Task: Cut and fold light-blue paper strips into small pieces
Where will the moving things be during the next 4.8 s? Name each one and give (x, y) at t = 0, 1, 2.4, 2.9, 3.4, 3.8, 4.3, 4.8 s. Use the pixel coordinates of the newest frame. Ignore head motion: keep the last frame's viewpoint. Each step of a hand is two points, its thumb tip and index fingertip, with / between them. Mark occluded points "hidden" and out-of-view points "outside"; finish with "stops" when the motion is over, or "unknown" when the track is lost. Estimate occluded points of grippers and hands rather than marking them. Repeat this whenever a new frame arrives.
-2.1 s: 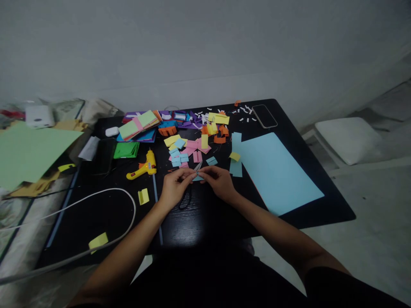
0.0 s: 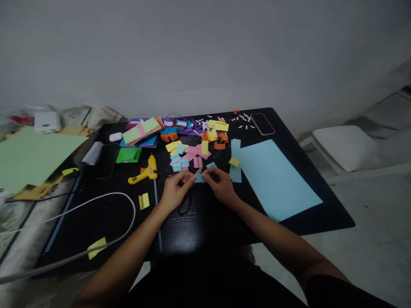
right hand: (202, 175)/(202, 176) (201, 174)/(202, 174) (199, 181)/(201, 179) stops

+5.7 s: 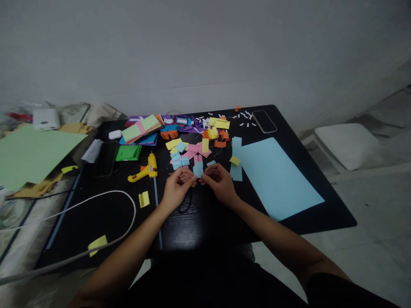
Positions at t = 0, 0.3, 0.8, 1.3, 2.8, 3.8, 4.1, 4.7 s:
small light-blue paper strip: (198, 171) (198, 172) (199, 181) (199, 175) (199, 179) (198, 173) (197, 173) (198, 178)
right hand: (200, 176)/(206, 172) (200, 180)/(198, 176) (199, 178)/(200, 178) (199, 179)/(202, 174) (201, 177)/(200, 177) stops

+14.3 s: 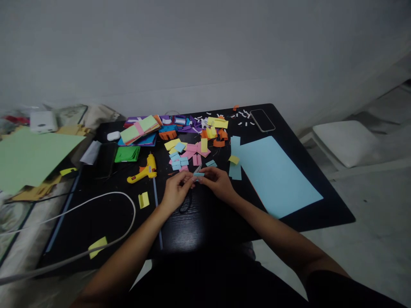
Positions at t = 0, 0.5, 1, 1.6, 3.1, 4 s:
left hand: (197, 178)/(196, 179) (196, 177)/(194, 180) (196, 177)/(193, 181) (196, 175)/(194, 180) (196, 178)/(195, 182) (142, 178)/(146, 167)
right hand: (198, 179)/(198, 174) (197, 179)/(197, 180) (199, 175)/(197, 180) (198, 176)/(201, 175) (195, 183)/(196, 171) (205, 169)/(204, 169)

